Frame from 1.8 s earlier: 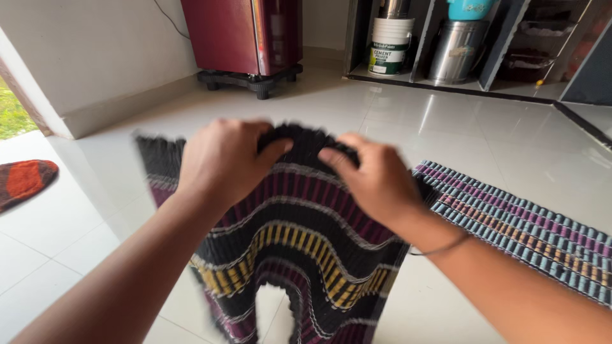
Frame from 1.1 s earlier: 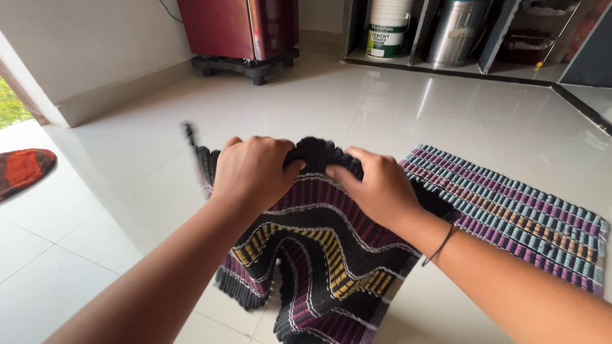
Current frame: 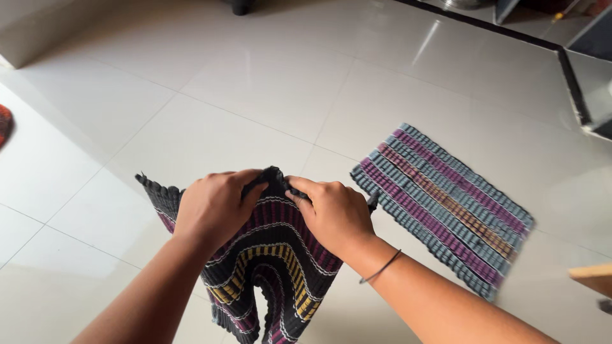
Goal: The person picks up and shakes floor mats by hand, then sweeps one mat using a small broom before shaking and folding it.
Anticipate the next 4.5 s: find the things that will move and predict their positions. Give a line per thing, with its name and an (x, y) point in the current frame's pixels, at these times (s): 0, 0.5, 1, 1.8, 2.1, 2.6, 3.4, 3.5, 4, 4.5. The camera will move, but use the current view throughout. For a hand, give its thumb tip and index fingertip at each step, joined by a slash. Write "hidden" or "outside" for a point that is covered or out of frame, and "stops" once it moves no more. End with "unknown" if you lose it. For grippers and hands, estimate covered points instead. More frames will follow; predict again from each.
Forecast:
black mat with purple and yellow stripes: (265, 251) (280, 249) (354, 254) outside outside outside outside outside outside outside
left hand: (265, 184)/(260, 177) (270, 166)/(262, 161) (346, 162)/(329, 153) outside outside outside outside outside outside outside
right hand: (290, 197)/(287, 182) (311, 174)/(308, 157) (407, 179)/(405, 170) outside outside outside outside outside outside outside

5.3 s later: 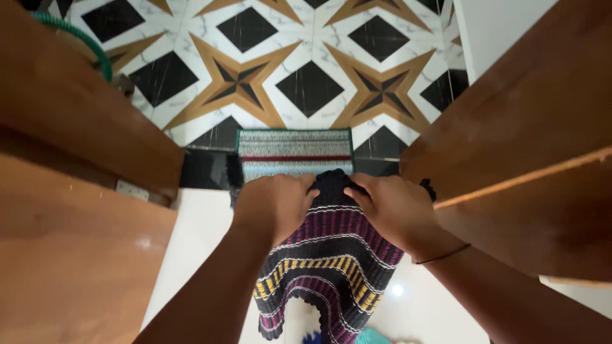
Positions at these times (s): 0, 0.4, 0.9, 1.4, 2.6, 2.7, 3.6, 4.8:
black mat with purple and yellow stripes: (316, 263) (322, 249) (331, 249) (316, 252) (297, 252) (295, 255) (289, 237) (277, 176)
left hand: (316, 194)/(304, 188) (318, 179)/(304, 181) (318, 181)/(306, 181) (313, 185)/(304, 178) (274, 198)/(265, 193) (273, 199)/(265, 191) (263, 201)/(257, 200) (252, 160)/(242, 141)
right hand: (349, 191)/(351, 182) (348, 176)/(353, 169) (350, 177)/(353, 166) (345, 184)/(347, 177) (311, 196)/(316, 185) (310, 198)/(313, 186) (292, 184)/(298, 176) (280, 165)/(268, 146)

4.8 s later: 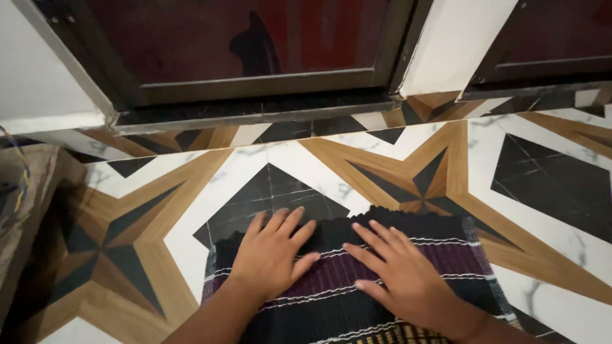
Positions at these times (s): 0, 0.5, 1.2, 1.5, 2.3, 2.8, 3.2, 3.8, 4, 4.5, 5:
black mat with purple and yellow stripes: (354, 311) (317, 340) outside stops
left hand: (318, 254)/(314, 218) outside/(230, 303) outside/(227, 312) (261, 341)/(244, 292) (279, 340)/(258, 296) (253, 324)/(219, 299) outside outside outside outside outside
right hand: (357, 279)/(349, 240) (332, 297)/(318, 255) (314, 335)/(304, 287) (216, 337)/(217, 293) (311, 300)/(314, 259) outside/(232, 308) (304, 327)/(298, 283) outside outside outside (379, 300)/(371, 260)

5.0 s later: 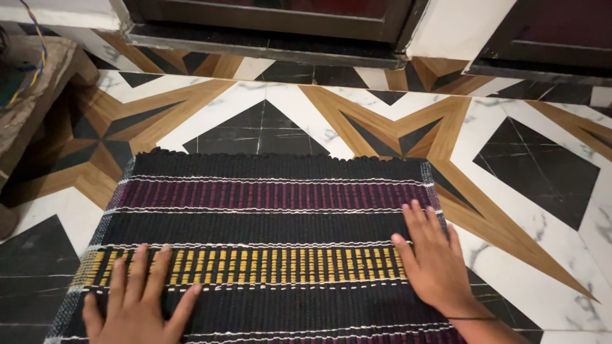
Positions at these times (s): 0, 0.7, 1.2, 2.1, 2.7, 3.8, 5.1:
left hand: (196, 285)/(164, 239) (254, 305)/(233, 250) (239, 282)/(228, 235) (303, 284)/(290, 248) (104, 279)/(65, 267) (201, 278)/(183, 252) outside
right hand: (394, 237)/(406, 204) (315, 300)/(319, 252) (249, 310)/(251, 284) (284, 274)/(285, 235) (267, 290)/(264, 253) (229, 256)/(233, 223) outside

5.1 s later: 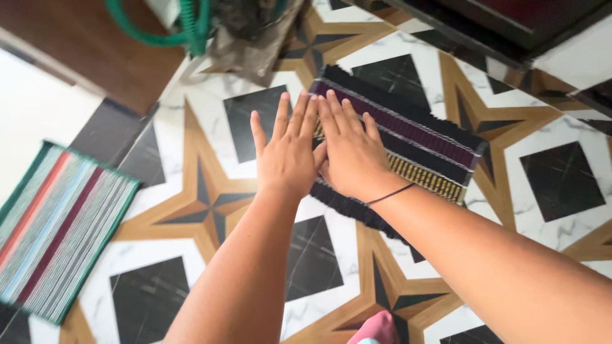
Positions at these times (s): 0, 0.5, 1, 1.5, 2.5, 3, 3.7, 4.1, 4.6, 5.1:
left hand: (327, 144)/(313, 97) (258, 201)/(213, 169) (266, 262)/(212, 246) (275, 281)/(218, 276) outside outside outside outside outside outside
right hand: (325, 159)/(324, 100) (258, 209)/(223, 164) (274, 261)/(220, 241) (281, 282)/(225, 275) outside outside outside outside outside outside

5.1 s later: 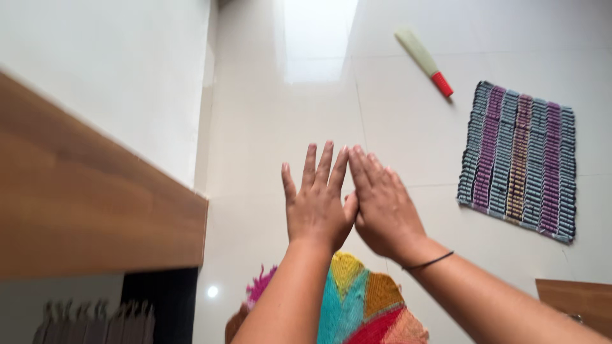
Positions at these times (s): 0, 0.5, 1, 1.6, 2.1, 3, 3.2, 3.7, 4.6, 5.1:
small broom with red handle: (424, 60) (424, 60) (424, 60) (424, 60) (424, 60) (424, 60) (424, 60) (421, 60) (511, 103) (504, 106)
left hand: (353, 192)/(344, 147) (349, 119)/(347, 77) (385, 56)/(384, 21) (429, 8)/outside (437, 12)/outside (445, 39)/(460, 22) (438, 47)/(451, 37) (450, 68)/(458, 60) (493, 101)/(519, 101) (489, 107)/(516, 102)
right hand: (354, 196)/(354, 152) (348, 121)/(353, 82) (384, 54)/(390, 20) (427, 10)/outside (438, 13)/outside (444, 44)/(462, 25) (431, 56)/(452, 51) (448, 73)/(457, 68) (500, 109)/(512, 112) (497, 109)/(510, 115)

